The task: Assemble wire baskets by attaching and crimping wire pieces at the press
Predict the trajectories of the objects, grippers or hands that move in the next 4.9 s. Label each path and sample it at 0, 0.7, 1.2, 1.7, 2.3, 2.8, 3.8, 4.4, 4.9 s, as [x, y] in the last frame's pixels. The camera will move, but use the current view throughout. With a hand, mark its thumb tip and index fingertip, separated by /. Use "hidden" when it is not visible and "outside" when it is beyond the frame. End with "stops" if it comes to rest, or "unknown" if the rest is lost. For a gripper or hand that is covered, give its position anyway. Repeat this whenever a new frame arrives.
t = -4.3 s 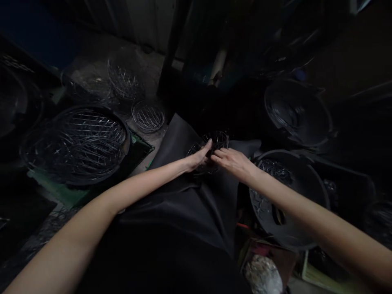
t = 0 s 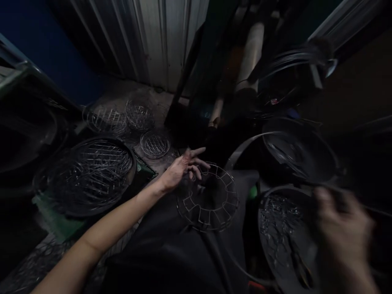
round wire basket frame: [208, 198] [208, 193] [208, 194] [206, 193] [207, 192] [207, 188] [186, 174] [192, 168] [187, 169]
large wire ring: [279, 208] [208, 193] [208, 194] [206, 193] [208, 189] [208, 186] [187, 172] [192, 169] [187, 170]
left hand: [192, 149]/[204, 148] [182, 170]/[188, 163] [178, 172]/[186, 165] [178, 171]/[185, 163] [204, 158]/[205, 155] [206, 155]/[199, 161] [163, 153]/[163, 156] [161, 159]/[165, 164] [164, 160]/[166, 165]
right hand: [286, 187]/[282, 181] [240, 186]/[236, 180] [237, 190]/[233, 182] [237, 180]/[234, 177] [231, 166]/[227, 169] [236, 171]/[228, 170] [209, 187]/[205, 183] [195, 196]/[208, 184] [191, 198]/[205, 187]

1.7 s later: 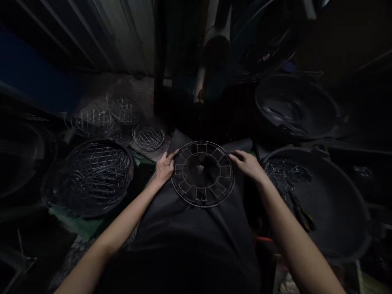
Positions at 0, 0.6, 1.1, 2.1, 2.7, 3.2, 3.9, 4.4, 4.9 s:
round wire basket frame: [202, 173] [199, 172] [198, 169] [178, 160] [183, 153] [179, 155] [205, 172] [215, 156] [214, 160]
large wire ring: [202, 173] [199, 169] [199, 166] [179, 158] [183, 154] [179, 156] [205, 171] [217, 151] [215, 155]
left hand: [171, 159]/[177, 150] [190, 140]/[192, 137] [191, 137]/[187, 144] [151, 144]/[151, 148] [151, 151]/[156, 155] [154, 151]/[157, 156] [198, 140]/[195, 147] [205, 134]/[205, 138] [206, 160]/[206, 130]
right hand: [229, 155]/[227, 152] [218, 142]/[216, 145] [223, 146]/[217, 146] [202, 167]/[199, 164] [190, 179]/[202, 164] [187, 182]/[201, 168] [280, 176]/[278, 176] [267, 172]/[271, 173] unknown

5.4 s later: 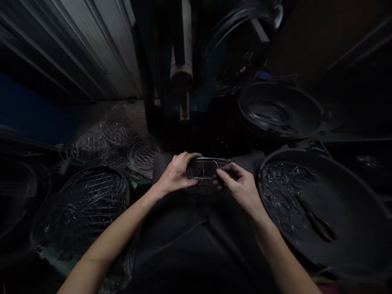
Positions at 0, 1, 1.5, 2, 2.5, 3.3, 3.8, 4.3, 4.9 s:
round wire basket frame: [207, 171] [187, 138] [184, 133] [184, 128] [188, 127] [206, 164] [202, 163] [202, 153] [193, 142]
large wire ring: [207, 164] [186, 133] [183, 128] [183, 124] [187, 123] [206, 160] [203, 158] [202, 149] [192, 136]
small bent wire piece: [217, 167] [189, 135] [186, 130] [186, 126] [187, 126] hidden hidden hidden hidden
small bent wire piece: hidden hidden hidden hidden hidden hidden [270, 187] [222, 162] [196, 138]
left hand: [196, 179]/[200, 157] [178, 151]/[177, 132] [177, 146]/[174, 128] [176, 141]/[174, 124] [176, 139]/[174, 122] [199, 170]/[204, 145] [190, 176]/[187, 145] [192, 161]/[189, 140] [182, 154]/[182, 135]
right hand: [215, 169]/[219, 175] [189, 138]/[191, 141] [186, 134]/[188, 138] [186, 130]/[188, 133] [185, 128]/[186, 132] [261, 191]/[263, 189] [269, 189]/[268, 186] [225, 164]/[226, 169] [195, 141]/[196, 145]

